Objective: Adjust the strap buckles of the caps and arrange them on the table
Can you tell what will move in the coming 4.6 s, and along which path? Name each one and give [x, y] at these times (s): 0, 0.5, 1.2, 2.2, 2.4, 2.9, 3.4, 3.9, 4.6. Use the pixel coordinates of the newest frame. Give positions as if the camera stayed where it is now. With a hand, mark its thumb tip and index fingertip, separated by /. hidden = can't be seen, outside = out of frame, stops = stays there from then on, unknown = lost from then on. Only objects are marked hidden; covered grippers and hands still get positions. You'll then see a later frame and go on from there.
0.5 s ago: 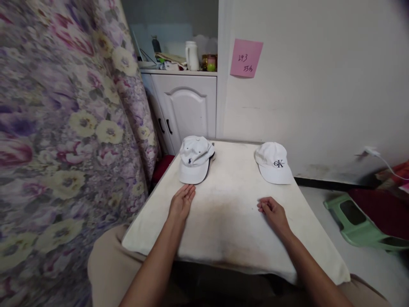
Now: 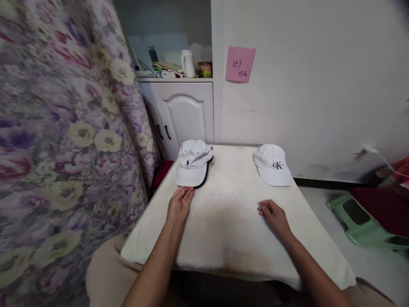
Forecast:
pale blue baseball cap with polo logo: [193, 162] [192, 149] [261, 197] [264, 201] [265, 194] [254, 233] [245, 251] [244, 238] [245, 235]
left hand: [186, 190]/[184, 186] [184, 161]/[182, 153] [250, 221]/[249, 207] [248, 177]/[251, 175] [239, 176]/[243, 169] [225, 224]/[223, 223] [227, 248]/[219, 251] [232, 233]/[231, 235] [234, 218]/[232, 220]
right hand: [261, 206]/[260, 205] [261, 205]/[260, 205] [287, 195]/[282, 185] [303, 194]/[291, 188] [295, 207]/[290, 201] [287, 234]/[282, 233] unknown

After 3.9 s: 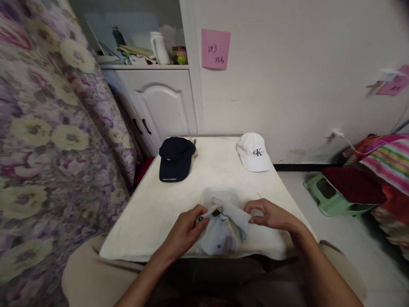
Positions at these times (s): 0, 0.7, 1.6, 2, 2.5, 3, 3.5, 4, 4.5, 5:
pale blue baseball cap with polo logo: [222, 223] [220, 220] [226, 218] [228, 220] [228, 222] [225, 219] [224, 218] [217, 214] [219, 220] [222, 223]
left hand: [209, 220]/[209, 222] [208, 206]/[208, 208] [212, 202]/[215, 205] [220, 205]/[221, 210] [224, 207]/[222, 211] [213, 206]/[213, 211] [206, 204]/[207, 207] [200, 194]/[200, 197] [201, 200]/[200, 204] [209, 211]/[208, 215]
right hand: [251, 224]/[246, 222] [236, 208]/[227, 202] [247, 199]/[243, 201] [230, 203]/[230, 201] [224, 207]/[228, 206] [243, 186]/[238, 198] [246, 183]/[240, 191] [226, 218]/[229, 205] [232, 225]/[222, 216] [232, 201]/[227, 203]

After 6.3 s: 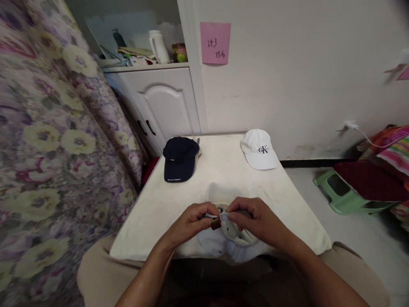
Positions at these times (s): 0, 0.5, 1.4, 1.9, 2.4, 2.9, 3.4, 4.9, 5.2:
left hand: [218, 220]/[219, 223] [218, 220]/[220, 223] [220, 219]/[220, 221] [222, 217]/[220, 221] [222, 218]/[221, 221] [223, 215]/[222, 220] [222, 213]/[220, 216] stops

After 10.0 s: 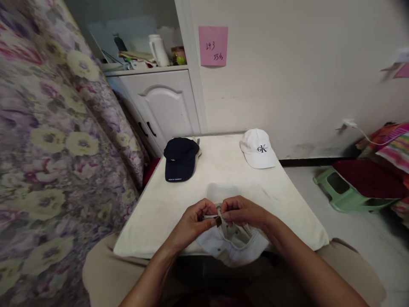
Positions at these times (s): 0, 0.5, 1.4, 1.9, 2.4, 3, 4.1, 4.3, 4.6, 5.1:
left hand: [220, 220]/[216, 215] [221, 221]/[219, 223] [222, 220]/[216, 224] [220, 223]/[216, 225] [220, 224]/[215, 226] [224, 221]/[221, 226] [219, 219]/[217, 223] stops
right hand: [223, 218]/[223, 218] [223, 220]/[225, 220] [224, 221]/[226, 223] [225, 220]/[227, 223] [225, 221]/[227, 223] [222, 226]/[225, 224] [228, 218]/[230, 220] [227, 219]/[229, 220] [230, 217]/[232, 220] [230, 209]/[231, 220]

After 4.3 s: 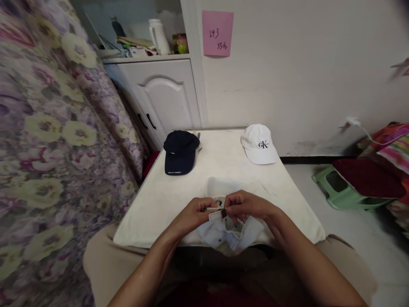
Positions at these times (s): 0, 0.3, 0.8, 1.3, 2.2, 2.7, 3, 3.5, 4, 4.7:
left hand: [221, 213]/[216, 217] [219, 213]/[215, 216] [216, 214]/[214, 216] [217, 216]/[215, 217] [217, 203]/[214, 218] [224, 214]/[222, 218] [223, 213]/[218, 218] [224, 214]/[217, 218] [226, 213]/[220, 218] [228, 212]/[221, 218]
right hand: [226, 213]/[228, 214] [229, 211]/[230, 214] [229, 203]/[229, 214] [234, 217]/[232, 218] [228, 212]/[227, 213] [228, 214]/[230, 214] [231, 212]/[233, 215] [229, 212]/[232, 215] [227, 215]/[230, 215] [225, 216]/[228, 213]

